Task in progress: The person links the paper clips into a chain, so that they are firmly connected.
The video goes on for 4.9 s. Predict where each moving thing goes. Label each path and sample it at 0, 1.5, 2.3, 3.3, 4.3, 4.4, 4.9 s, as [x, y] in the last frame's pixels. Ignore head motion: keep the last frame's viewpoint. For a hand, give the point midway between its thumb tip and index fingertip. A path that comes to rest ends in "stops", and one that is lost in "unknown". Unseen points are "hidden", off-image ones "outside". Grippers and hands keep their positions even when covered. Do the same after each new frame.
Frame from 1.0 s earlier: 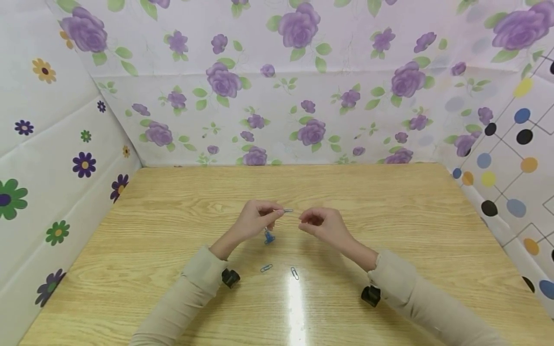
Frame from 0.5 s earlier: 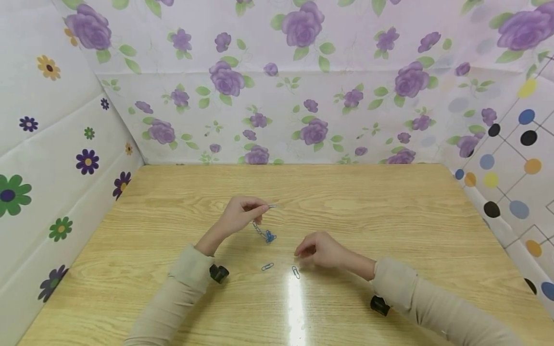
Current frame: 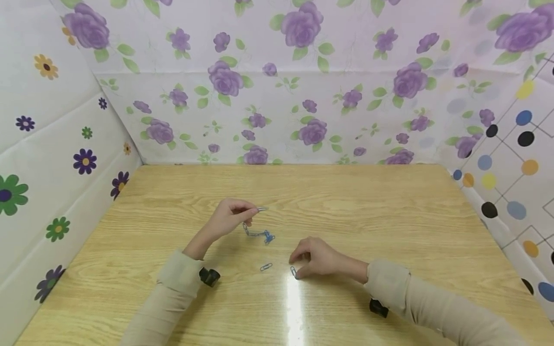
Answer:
blue paper clip: [294, 272] [298, 252] [304, 236] [294, 217] [285, 218] stops
left hand: [255, 212] [260, 218] [263, 217] [271, 220] stops
right hand: [289, 268] [294, 250] [298, 235] [291, 214] [283, 215] [282, 215] [289, 214]

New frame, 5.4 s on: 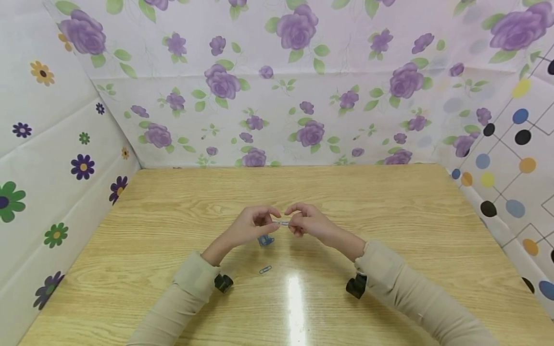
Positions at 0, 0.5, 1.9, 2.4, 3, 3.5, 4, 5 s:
blue paper clip chain: [265, 239] [265, 240] [248, 244] [247, 244] [248, 244] [252, 243] [258, 239] [268, 245]
blue paper clip: [285, 224] [279, 224] [240, 215] [241, 216] [243, 216] [252, 219] [260, 221] [286, 228]
blue paper clip: [265, 269] [265, 269] [265, 269] [265, 270] [266, 272] [275, 259] [287, 241] [297, 227]
left hand: [275, 221] [271, 224] [235, 218] [236, 217] [237, 219] [246, 220] [256, 222] [279, 229]
right hand: [285, 216] [280, 216] [267, 265] [265, 267] [268, 269] [277, 258] [287, 242] [298, 225]

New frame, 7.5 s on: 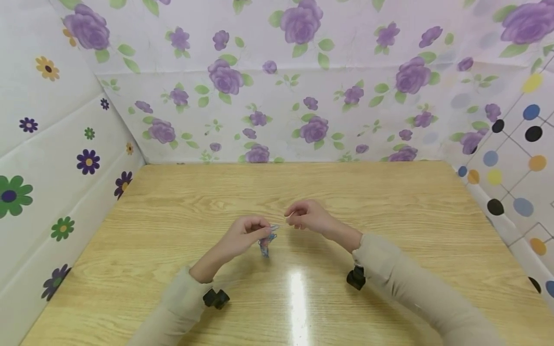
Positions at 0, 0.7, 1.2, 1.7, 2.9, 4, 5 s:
blue paper clip chain: [266, 245] [259, 250] [259, 249] [270, 238] [284, 218] [290, 233] [293, 242]
blue paper clip: [274, 228] [254, 221] [254, 216] [257, 208] [253, 200] [276, 210] [280, 210]
left hand: [268, 232] [251, 224] [250, 220] [252, 213] [248, 205] [270, 212] [274, 213]
right hand: [283, 217] [273, 234] [277, 235] [298, 220] [334, 210] [319, 202] [317, 202]

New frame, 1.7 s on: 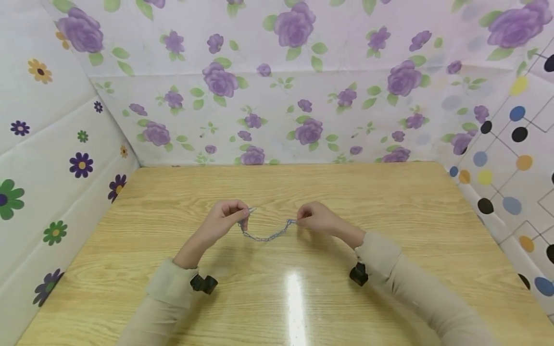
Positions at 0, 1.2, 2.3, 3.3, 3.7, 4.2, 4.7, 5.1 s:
blue paper clip chain: [266, 239] [279, 219] [285, 234] [289, 243] [287, 246] [288, 248] [294, 250] [297, 245]
blue paper clip: [252, 210] [248, 201] [271, 211] [276, 211] [276, 211] [282, 213] [299, 215] [301, 214]
left hand: [248, 214] [243, 206] [265, 213] [269, 214] [270, 214] [276, 216] [292, 218] [295, 217]
right hand: [294, 221] [329, 210] [313, 203] [312, 203] [311, 208] [310, 212] [306, 210] [305, 209]

